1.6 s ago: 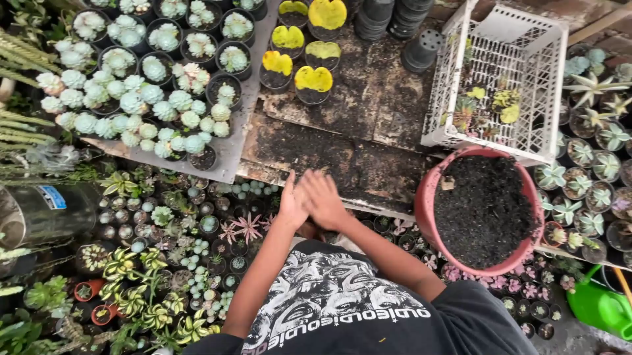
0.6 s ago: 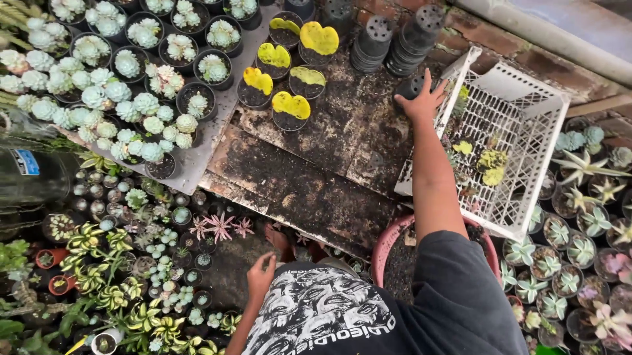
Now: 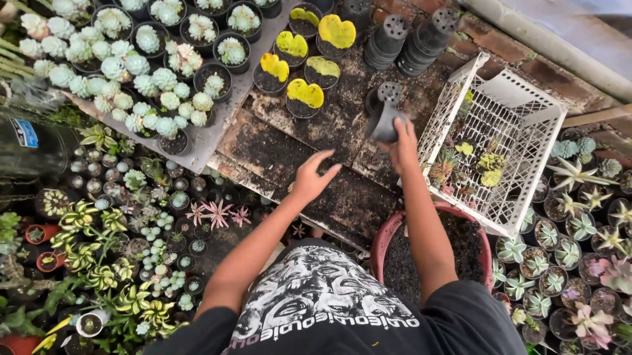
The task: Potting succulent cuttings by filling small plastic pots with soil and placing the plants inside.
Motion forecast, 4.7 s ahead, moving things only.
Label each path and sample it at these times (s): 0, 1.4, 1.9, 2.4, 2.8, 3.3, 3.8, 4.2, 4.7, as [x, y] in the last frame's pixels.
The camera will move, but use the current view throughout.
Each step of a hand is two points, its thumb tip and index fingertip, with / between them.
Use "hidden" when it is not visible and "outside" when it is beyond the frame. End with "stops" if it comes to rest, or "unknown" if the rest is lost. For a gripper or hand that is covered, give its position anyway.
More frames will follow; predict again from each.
small grey plastic pot: [386, 123] [321, 180] stops
left hand: [340, 166]/[334, 152] [351, 218]/[345, 199] [427, 276]/[402, 237] [413, 246]/[393, 231] [433, 250]/[416, 232] [428, 239]/[411, 235] [414, 213]/[412, 211] [311, 171]/[308, 169] [326, 204]/[323, 183]
right hand: [396, 115]/[400, 113] [436, 241]/[446, 239] [432, 256]/[438, 253] [404, 245]/[408, 247] [434, 257]/[429, 250] [426, 242]/[417, 242] [392, 216]/[386, 219] [317, 178]/[316, 186] [361, 187]/[361, 174]

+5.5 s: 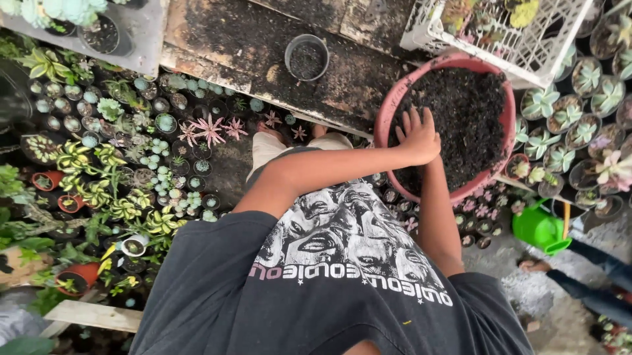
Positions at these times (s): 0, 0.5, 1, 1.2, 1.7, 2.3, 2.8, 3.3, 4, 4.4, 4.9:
left hand: [432, 131]/[420, 106] [408, 124]/[385, 114] [425, 113]/[412, 107] [427, 114]/[415, 97] [417, 116]/[401, 102] [419, 104]/[405, 106] [416, 116]/[400, 105] [422, 104]/[410, 117] [439, 110]/[433, 109] [402, 80]/[395, 60] [300, 30]/[297, 25]
right hand: [425, 126]/[430, 135] [414, 130]/[410, 135] [445, 104]/[453, 95] [430, 115]/[426, 113] [451, 147]/[461, 143] [484, 123]/[456, 117] [446, 128]/[436, 143] [449, 124]/[428, 128] [443, 122]/[437, 116] [410, 90]/[404, 92] [311, 29]/[311, 43]

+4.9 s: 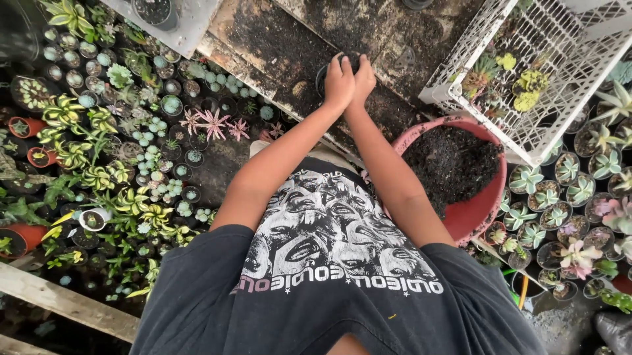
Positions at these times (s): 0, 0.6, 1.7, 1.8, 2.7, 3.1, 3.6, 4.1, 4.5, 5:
small grey plastic pot: [330, 81] [330, 81] [330, 81] [330, 81] [330, 81] [330, 81] [332, 65] stops
yellow-green heart-shaped leaf cutting: [525, 101] [525, 101] [525, 101] [525, 101] [546, 79] [549, 45] [339, 53] [329, 61] [325, 61] [333, 59]
left hand: [346, 58]/[342, 53] [354, 111]/[348, 86] [333, 102]/[337, 68] [343, 106]/[339, 70] [357, 83]/[349, 50] [328, 86]/[337, 57] [323, 78]/[313, 51] [322, 66]/[319, 60] [322, 68]/[319, 63] [327, 64]/[324, 59]
right hand: [356, 60]/[352, 71] [380, 58]/[375, 52] [515, 129]/[521, 128] [545, 113]/[550, 111] [548, 91]/[540, 94] [535, 56]/[546, 52] [344, 49]/[343, 43] [336, 69]/[335, 57] [337, 66]/[337, 62] [341, 64]/[340, 49]

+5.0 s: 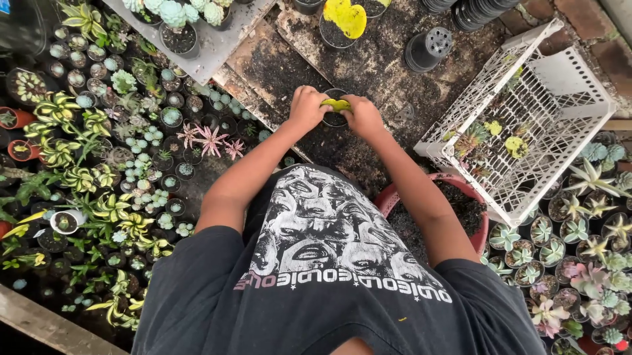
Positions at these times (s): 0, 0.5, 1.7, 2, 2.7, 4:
left hand: [330, 109]/[327, 103] [328, 110]/[325, 105] [332, 115]/[317, 105] [324, 105]/[320, 91] [328, 102]/[319, 94] [324, 103]/[315, 102]
right hand: [343, 111]/[343, 98] [346, 110]/[350, 105] [400, 194]/[417, 186] [404, 190]/[420, 184] [432, 184]/[438, 177] [355, 95]/[354, 88]

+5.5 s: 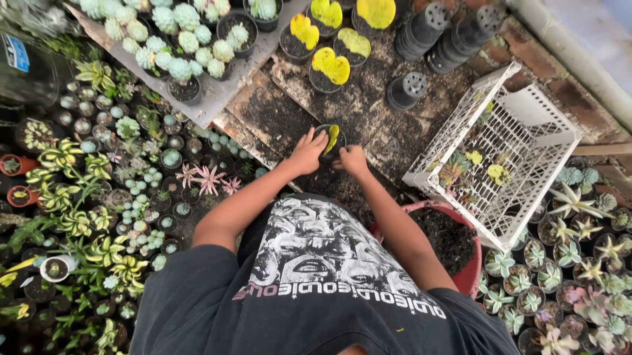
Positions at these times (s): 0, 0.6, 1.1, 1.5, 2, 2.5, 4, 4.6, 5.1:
small grey plastic pot: [329, 141] [318, 134] [285, 81] [289, 82] [346, 127] [391, 77] [394, 49] stops
yellow-green heart-shaped leaf cutting: [331, 138] [319, 132] [286, 77] [289, 79] [349, 124] [394, 74] [398, 44] stops
short stack of grey plastic pots: [407, 91] [407, 91] [407, 91] [407, 91] [410, 87] [413, 100] [395, 117] [413, 129] [402, 111]
small black plastic pot: hidden hidden hidden hidden hidden hidden [386, 108] [350, 118] [376, 115]
left hand: [314, 158]/[327, 137] [304, 134]/[303, 136] [275, 88]/[269, 95] [277, 94]/[275, 97] [335, 126]/[330, 128] [378, 78]/[370, 83] [387, 112]/[385, 112] [357, 137]/[352, 136] [372, 109]/[370, 109]
right hand: [340, 149]/[343, 150] [356, 139]/[356, 137] [390, 152]/[387, 146] [405, 160]/[403, 154] [399, 90]/[425, 74] [401, 105]/[421, 88] [399, 121]/[414, 107] [429, 127]/[425, 128] [387, 131]/[416, 118]

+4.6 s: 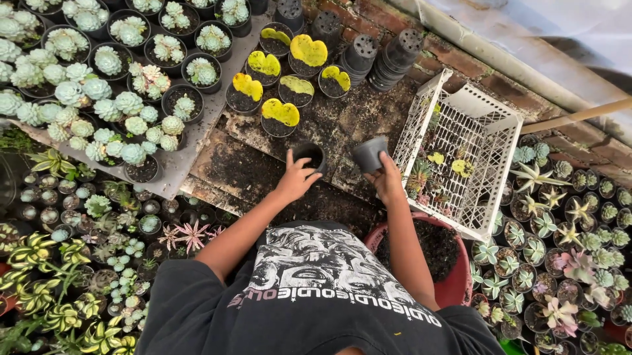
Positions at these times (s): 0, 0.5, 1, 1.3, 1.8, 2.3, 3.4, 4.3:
short stack of grey plastic pots: [369, 154] [354, 139] stops
small black plastic pot: [308, 158] [332, 149] [316, 157] [298, 161] [284, 165] [278, 178] stops
small grey plastic pot: hidden [356, 151] [328, 159] [336, 167] [335, 139] [327, 147] [327, 159] [327, 159]
left hand: [320, 174]/[315, 173] [326, 145]/[325, 144] [313, 158]/[317, 156] [281, 154]/[288, 158] [289, 172]/[291, 168] [270, 192]/[277, 191] [313, 244]/[309, 226] [299, 215]/[282, 214]
right hand: [382, 151]/[380, 150] [347, 161]/[370, 142] [321, 159]/[331, 138] [331, 177]/[337, 152] [326, 148]/[348, 127] [320, 167]/[339, 145] [377, 248]/[379, 247] [376, 241]/[400, 239]

